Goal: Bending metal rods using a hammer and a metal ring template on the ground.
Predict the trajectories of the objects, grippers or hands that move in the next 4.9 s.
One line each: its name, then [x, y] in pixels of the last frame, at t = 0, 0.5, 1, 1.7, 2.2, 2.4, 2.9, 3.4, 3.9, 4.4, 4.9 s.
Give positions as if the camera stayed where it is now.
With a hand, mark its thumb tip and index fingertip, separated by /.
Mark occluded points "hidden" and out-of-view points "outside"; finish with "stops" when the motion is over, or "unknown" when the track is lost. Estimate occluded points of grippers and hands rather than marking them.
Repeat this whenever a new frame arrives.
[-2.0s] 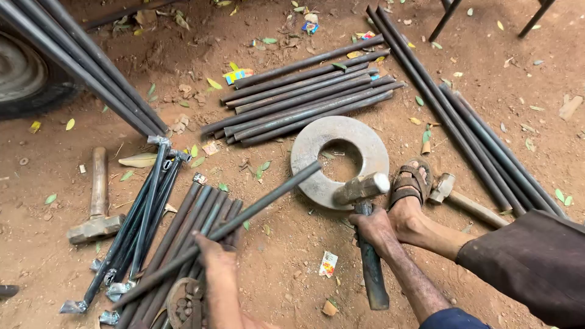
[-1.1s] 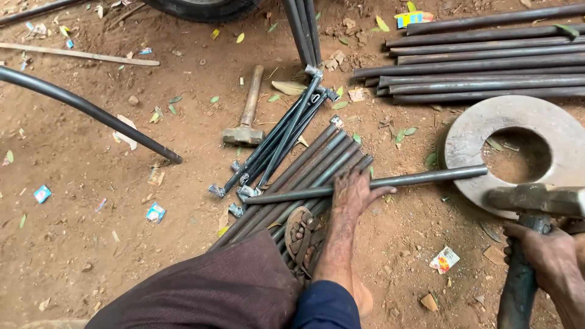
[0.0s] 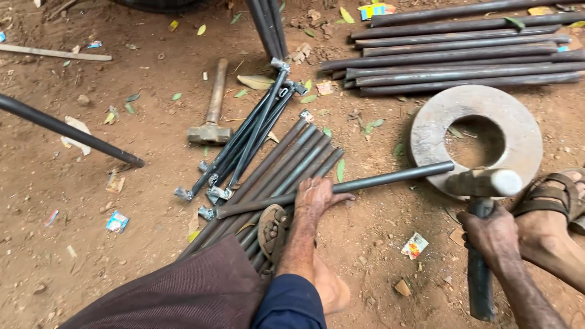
sledge hammer with dark handle: [482, 221] [481, 224] [481, 247] [489, 217] [498, 223] [534, 192] [501, 213] [494, 226] [488, 252] [503, 230] [489, 231]
dark bluish metal rod: [336, 189] [333, 191] [309, 204] [307, 202] [307, 203] [307, 197] [307, 204] [299, 207] [309, 207] [349, 197] [335, 194]
left hand: [354, 199]/[325, 194] [354, 198]/[325, 196] [344, 211]/[320, 205] [350, 206]/[318, 208] [352, 207]/[319, 210] [353, 207]/[320, 203] [348, 205]/[316, 204] [350, 207]/[319, 204] [342, 210]/[322, 187] [354, 207]/[331, 199] [351, 204]/[318, 201]
right hand: [461, 217]/[475, 216] [460, 216]/[473, 210] [462, 229]/[490, 226] [462, 192]/[472, 192] [517, 179]/[529, 180] [510, 165]/[506, 179] [467, 179]/[477, 184] [477, 190]/[479, 204] [470, 221]/[482, 230] [482, 210]/[489, 225] [472, 215]/[481, 222]

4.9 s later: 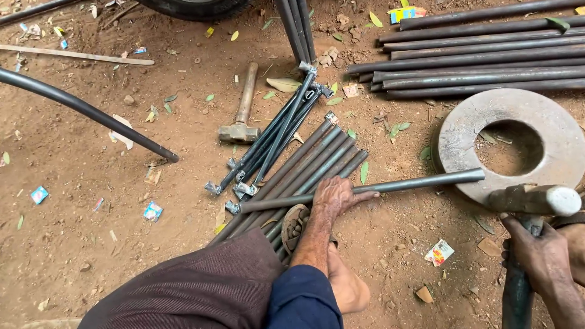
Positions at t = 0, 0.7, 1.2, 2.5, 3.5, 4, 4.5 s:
sledge hammer with dark handle: [525, 241] outside outside [522, 228] [523, 223] [527, 268] [540, 238]
dark bluish metal rod: [362, 191] [334, 199] [329, 202] [325, 198] [324, 202] [325, 196] [328, 198]
left hand: [378, 201]/[345, 197] [375, 210]/[342, 207] [371, 207]/[340, 203] [373, 212]/[337, 207] [368, 213]/[336, 210] [362, 200]/[343, 192] [363, 206]/[342, 193]
right hand: [507, 224]/[516, 232] outside outside [513, 195]/[507, 202] [510, 191]/[506, 202] [526, 234]/[509, 241] [533, 205]/[534, 217]

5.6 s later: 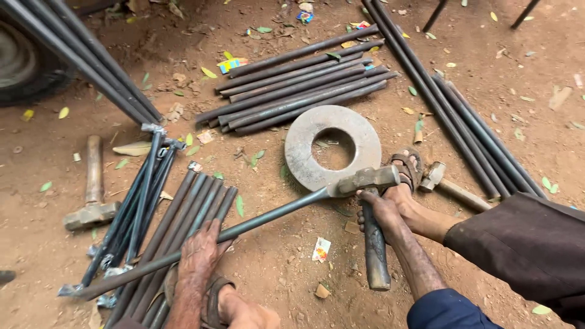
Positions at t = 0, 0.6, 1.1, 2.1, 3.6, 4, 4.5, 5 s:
sledge hammer with dark handle: [372, 218] [355, 211] [367, 196] [359, 218] [360, 211] [370, 221] [369, 229] [370, 214]
dark bluish metal rod: [207, 241] [211, 243] [236, 219] [207, 238] [223, 230] [213, 240] [218, 244] [235, 232]
left hand: [230, 242]/[216, 220] [224, 242]/[219, 231] [232, 228]/[228, 213] [223, 239]/[217, 223] [245, 228]/[218, 238] [249, 233]/[226, 235] [241, 241]/[233, 239] [252, 232]/[226, 239]
right hand: [362, 194]/[359, 201] [379, 182]/[377, 189] [355, 181]/[354, 187] [349, 199]/[350, 208] [347, 196]/[347, 203] [357, 202]/[360, 214] [359, 211]/[362, 221] [357, 199]/[358, 206]

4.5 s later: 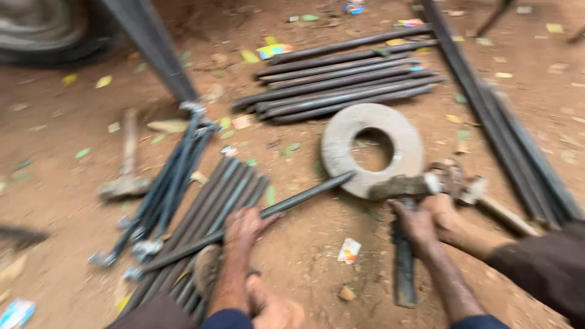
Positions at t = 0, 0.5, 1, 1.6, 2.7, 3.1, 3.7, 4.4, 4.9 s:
sledge hammer with dark handle: [403, 225] [405, 210] [410, 222] [410, 227] [413, 229] [404, 205] [403, 208] [400, 212] [399, 212]
dark bluish metal rod: [250, 221] [275, 209] [250, 217] [246, 229] [257, 225] [282, 208] [273, 210] [273, 177] [341, 86]
left hand: [273, 221]/[264, 218] [284, 214]/[258, 217] [283, 214]/[255, 218] [284, 220]/[262, 217] [296, 220]/[277, 217] [294, 214]/[274, 209] [288, 217]/[269, 211] [301, 173]/[290, 164] [261, 118]/[254, 103]
right hand: [395, 205]/[396, 216] [393, 193]/[393, 201] [397, 198]/[398, 210] [398, 204]/[401, 215] [405, 208]/[412, 223] [389, 196]/[407, 199] [392, 194]/[403, 208] [388, 206]/[392, 209] [386, 203]/[393, 207]

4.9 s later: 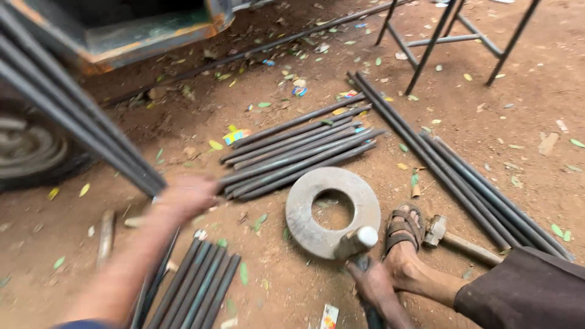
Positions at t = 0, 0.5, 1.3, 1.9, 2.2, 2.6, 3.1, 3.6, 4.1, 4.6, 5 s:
sledge hammer with dark handle: [364, 271] [364, 271] [370, 282] [372, 289] [372, 292] [371, 291] [372, 292] [374, 290] [373, 278] [369, 276] [378, 295]
dark brownish metal rod: [175, 283] [175, 283] [204, 315] [228, 306] [234, 308] [234, 312] [231, 318] [193, 317] [100, 257] [187, 251] [224, 326]
left hand: [214, 202]/[207, 190] [141, 324]/[135, 317] [207, 305]/[200, 285] [253, 291]/[244, 287] [258, 297]/[247, 290] [257, 292]/[252, 293] [261, 297]/[254, 296] [240, 290]/[228, 283] [195, 248]/[182, 238] [249, 250]/[230, 244] [268, 307]/[251, 306]
right hand: [349, 264]/[359, 266] [347, 257]/[352, 268] [348, 263]/[359, 273] [354, 269]/[362, 277] [354, 270]/[363, 280] [352, 271]/[365, 271] [352, 272]/[366, 273] [354, 270]/[364, 278] [359, 261]/[369, 270] [355, 259]/[365, 273] [358, 273]/[373, 282]

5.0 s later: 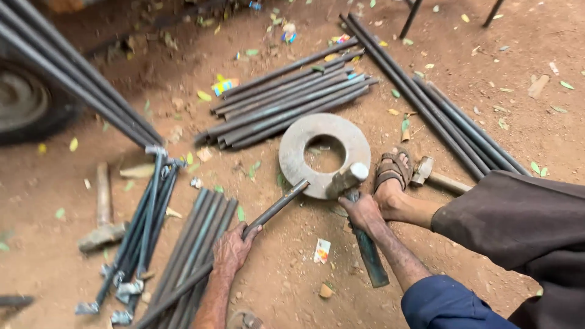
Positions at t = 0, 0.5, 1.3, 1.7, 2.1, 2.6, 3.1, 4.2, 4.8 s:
sledge hammer with dark handle: [358, 217] [358, 205] [356, 214] [358, 212] [344, 174] [327, 190] [328, 182] [344, 211] [341, 212]
dark brownish metal rod: [222, 256] [218, 258] [214, 259] [213, 256] [210, 260] [211, 259] [219, 260] [212, 261] [218, 268]
left hand: [261, 228]/[246, 230] [257, 228]/[243, 228] [250, 224]/[243, 233] [248, 227]/[234, 244] [249, 226]/[231, 251] [249, 226]/[233, 248] [255, 227]/[238, 251] [247, 234]/[233, 249] [252, 247]/[233, 253]
right hand: [341, 199]/[355, 208] [336, 196]/[352, 196] [336, 200]/[348, 203] [338, 200]/[350, 200] [325, 162]/[332, 167] [307, 179]/[315, 179] [307, 170]/[313, 173] [328, 194]/[336, 203] [328, 197]/[338, 201]

